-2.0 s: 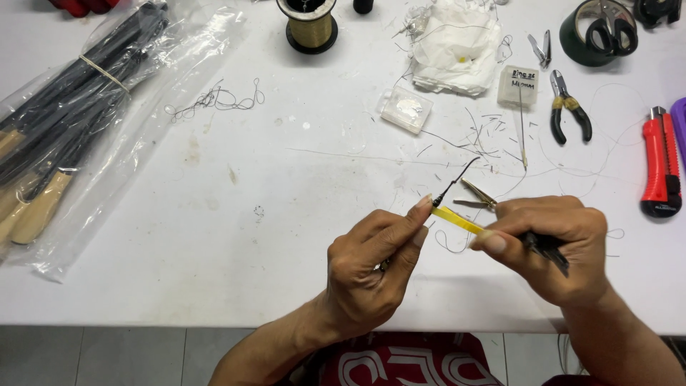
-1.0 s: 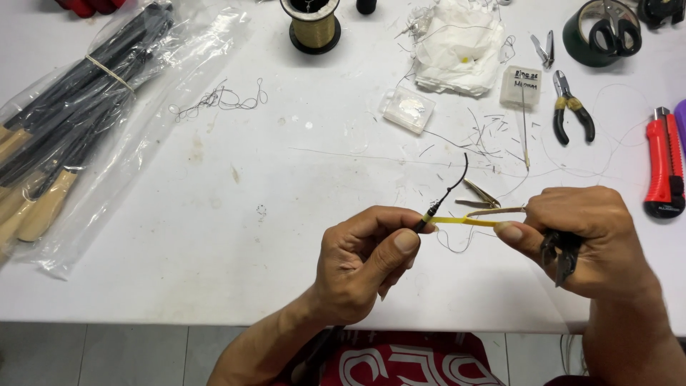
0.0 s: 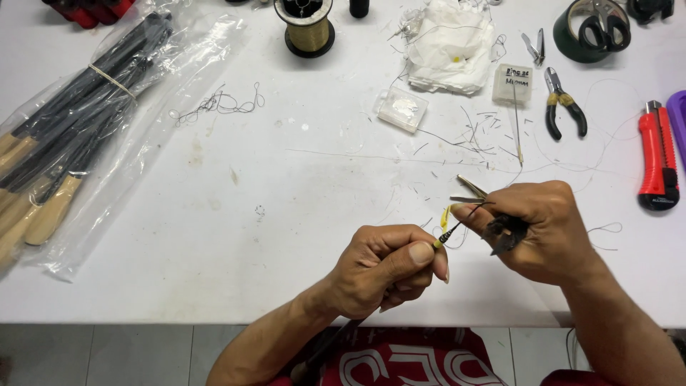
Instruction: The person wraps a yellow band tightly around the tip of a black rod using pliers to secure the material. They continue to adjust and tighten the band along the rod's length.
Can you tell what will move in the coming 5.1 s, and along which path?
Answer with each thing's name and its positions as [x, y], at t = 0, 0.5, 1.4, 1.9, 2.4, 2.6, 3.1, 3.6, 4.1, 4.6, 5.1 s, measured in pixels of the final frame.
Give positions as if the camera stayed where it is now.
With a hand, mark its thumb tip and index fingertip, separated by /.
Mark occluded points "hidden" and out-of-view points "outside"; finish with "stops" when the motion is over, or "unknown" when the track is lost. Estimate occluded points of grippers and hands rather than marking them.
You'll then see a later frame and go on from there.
black rod with yellow bands and wooden handle: [384, 294] [377, 281] [362, 273] [364, 275] [364, 271] [365, 269] [362, 264] [378, 272] [392, 278] [391, 273] [376, 262]
thin roll of yellow tape: [461, 214] [459, 207] [405, 199] [423, 211] [429, 211] [428, 211] [421, 211] [446, 192] [452, 199] [461, 188] [469, 208]
black thread snips: [506, 232] [501, 231] [560, 190] [469, 203] [467, 198] [496, 198] [473, 233] [500, 225] [513, 227] [529, 215] [548, 249]
left hand: [424, 246]/[442, 274] [416, 227]/[422, 258] [416, 225]/[408, 219] [421, 230]/[414, 222] [422, 227]/[414, 223] [420, 226]/[411, 220] [414, 223]/[403, 193] [417, 217]/[434, 226] [424, 226]/[438, 239] [431, 233]/[438, 227] [413, 224]/[416, 203]
right hand: [459, 211]/[496, 238] [453, 217]/[486, 239] [515, 191]/[505, 181] [430, 222]/[509, 206] [431, 214]/[516, 199] [456, 242]/[467, 196] [427, 233]/[423, 240] [448, 210]/[438, 211] [455, 206]/[454, 215] [475, 196]/[467, 194] [484, 223]/[474, 224]

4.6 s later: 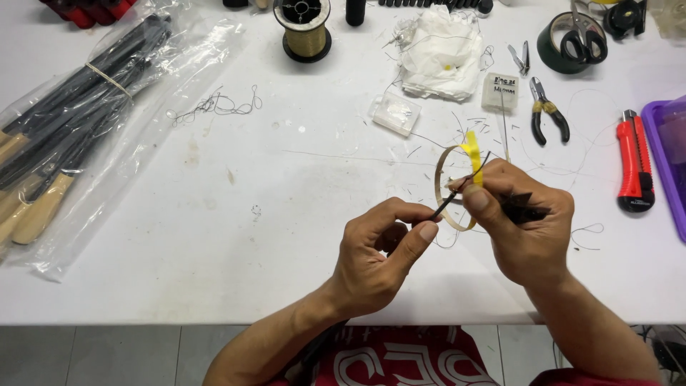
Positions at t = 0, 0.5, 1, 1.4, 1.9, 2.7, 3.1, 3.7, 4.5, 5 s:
black rod with yellow bands and wooden handle: [391, 267] [377, 256] [385, 255] [387, 254] [388, 255] [387, 255] [384, 254] [376, 256] [381, 268] [389, 281]
thin roll of yellow tape: [458, 187] [465, 205] [457, 219] [458, 217] [459, 217] [460, 215] [457, 213] [460, 211] [449, 208] [436, 213]
black thread snips: [522, 211] [539, 243] [530, 258] [529, 255] [533, 255] [531, 250] [523, 246] [529, 229] [519, 225] [496, 222]
left hand: [429, 228]/[435, 223] [413, 219]/[415, 200] [417, 224]/[421, 196] [419, 224]/[423, 197] [419, 223]/[423, 196] [419, 224]/[425, 197] [416, 222]/[424, 196] [402, 228]/[413, 198] [404, 223]/[421, 227] [421, 237]/[440, 245]
right hand: [471, 193]/[463, 192] [479, 220]/[470, 221] [462, 231]/[463, 237] [463, 229]/[464, 237] [464, 230]/[469, 240] [466, 225]/[469, 235] [462, 222]/[461, 230] [476, 209]/[480, 219] [469, 206]/[477, 216] [452, 200]/[468, 217]

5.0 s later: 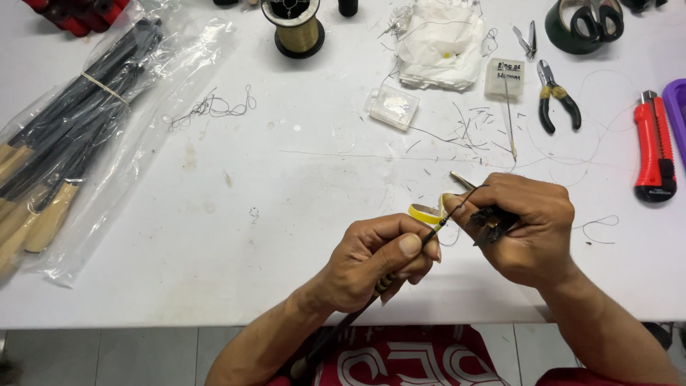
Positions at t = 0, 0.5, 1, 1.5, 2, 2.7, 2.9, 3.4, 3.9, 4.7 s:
black rod with yellow bands and wooden handle: [381, 287] [370, 272] [364, 270] [358, 271] [355, 269] [355, 279] [359, 278] [353, 273] [358, 267] [371, 276]
thin roll of yellow tape: [431, 214] [437, 199] [444, 204] [436, 206] [433, 201] [441, 223] [422, 203] [434, 216] [446, 186] [435, 179]
black thread snips: [494, 223] [502, 224] [502, 242] [482, 214] [506, 192] [452, 198] [436, 204] [496, 222] [500, 217] [489, 218]
left hand: [413, 241]/[434, 249] [410, 209]/[425, 230] [403, 206]/[402, 212] [395, 211]/[397, 216] [407, 219]/[400, 218] [414, 227]/[410, 223] [416, 228]/[412, 222] [411, 224]/[404, 220] [393, 215]/[400, 220] [419, 231]/[420, 232]
right hand: [447, 200]/[465, 218] [454, 207]/[462, 219] [451, 226]/[464, 239] [441, 213]/[430, 229] [473, 193]/[440, 187] [423, 206]/[498, 201] [417, 216]/[491, 207] [459, 274]/[446, 201] [451, 221]/[441, 208] [434, 207]/[439, 213]

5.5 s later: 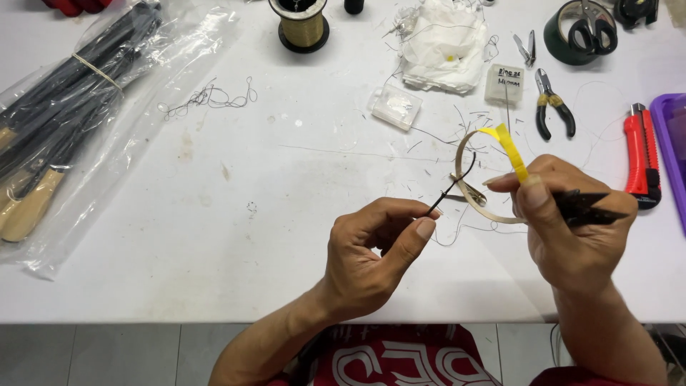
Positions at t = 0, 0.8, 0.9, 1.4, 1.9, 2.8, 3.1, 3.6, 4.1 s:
black rod with yellow bands and wooden handle: [384, 263] [389, 253] [389, 253] [389, 253] [385, 262] [398, 280] [393, 271] [367, 267] [366, 276]
thin roll of yellow tape: [491, 176] [469, 212] [468, 212] [468, 210] [451, 202] [448, 213] [443, 206] [470, 251] [475, 240]
black thread snips: [581, 209] [553, 250] [553, 250] [553, 247] [524, 230] [524, 242] [516, 234] [559, 279] [533, 218]
left hand: [428, 225]/[434, 220] [430, 220]/[431, 189] [430, 220]/[431, 189] [430, 219]/[434, 191] [425, 227]/[437, 202] [433, 235]/[454, 247] [443, 222]/[444, 239] [414, 206]/[416, 233] [419, 223]/[414, 222]
right hand: [530, 186]/[513, 207] [485, 224]/[484, 222] [484, 222]/[483, 223] [484, 220]/[481, 219] [469, 208]/[470, 213] [467, 215]/[474, 229] [460, 211]/[464, 221] [511, 300]/[476, 286] [502, 223]/[451, 220]

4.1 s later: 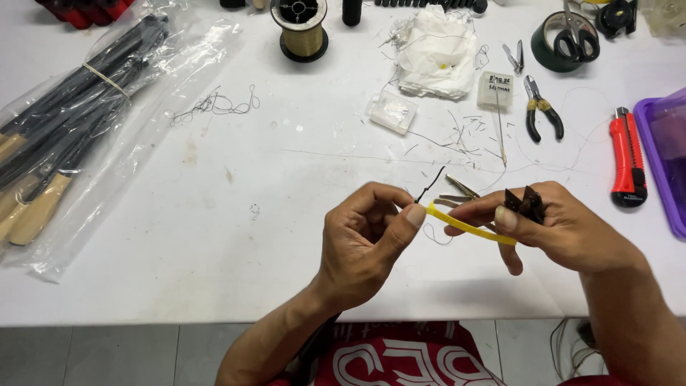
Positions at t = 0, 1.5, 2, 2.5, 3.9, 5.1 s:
black rod with yellow bands and wooden handle: [370, 265] [366, 263] [368, 269] [369, 265] [387, 271] [394, 252]
thin roll of yellow tape: [472, 224] [442, 215] [574, 73] [584, 54] stops
black thread snips: [525, 205] [498, 194] [571, 120] [608, 61] [535, 199] [535, 199]
left hand: [419, 213]/[414, 213] [425, 219]/[421, 210] [409, 221]/[407, 175] [409, 219]/[406, 174] [431, 214]/[431, 173] [396, 165]/[431, 170]
right hand: [497, 213]/[449, 213] [477, 244]/[466, 187] [556, 119]/[549, 103] [591, 53]/[606, 59] [445, 205]/[436, 208] [393, 259]/[371, 270]

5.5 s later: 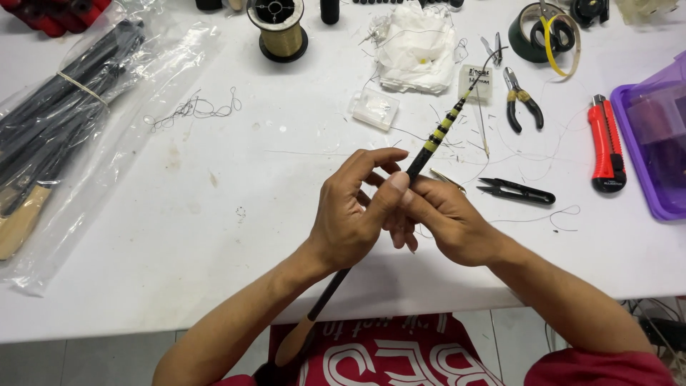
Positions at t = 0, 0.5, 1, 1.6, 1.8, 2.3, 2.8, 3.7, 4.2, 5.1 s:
black rod with yellow bands and wooden handle: [388, 210] [361, 210] [338, 207] [252, 170] [267, 174] [326, 196] [327, 203] [317, 178] [323, 181] [313, 179]
left hand: [399, 175]/[405, 154] [386, 173]/[387, 170] [360, 169]/[359, 169] [245, 109]/[273, 111] [268, 116]/[289, 114] [347, 159]/[357, 153] [351, 165]/[357, 154] [331, 149]/[347, 149] [336, 162]/[350, 160] [323, 147]/[345, 153]
right hand: [405, 196]/[384, 217] [406, 199]/[386, 194] [469, 134]/[469, 132] [486, 115]/[487, 112] [547, 78]/[546, 83] [560, 74]/[558, 83] [517, 93]/[514, 99] [579, 55]/[574, 57] [586, 60]/[588, 55] [567, 69]/[566, 63]

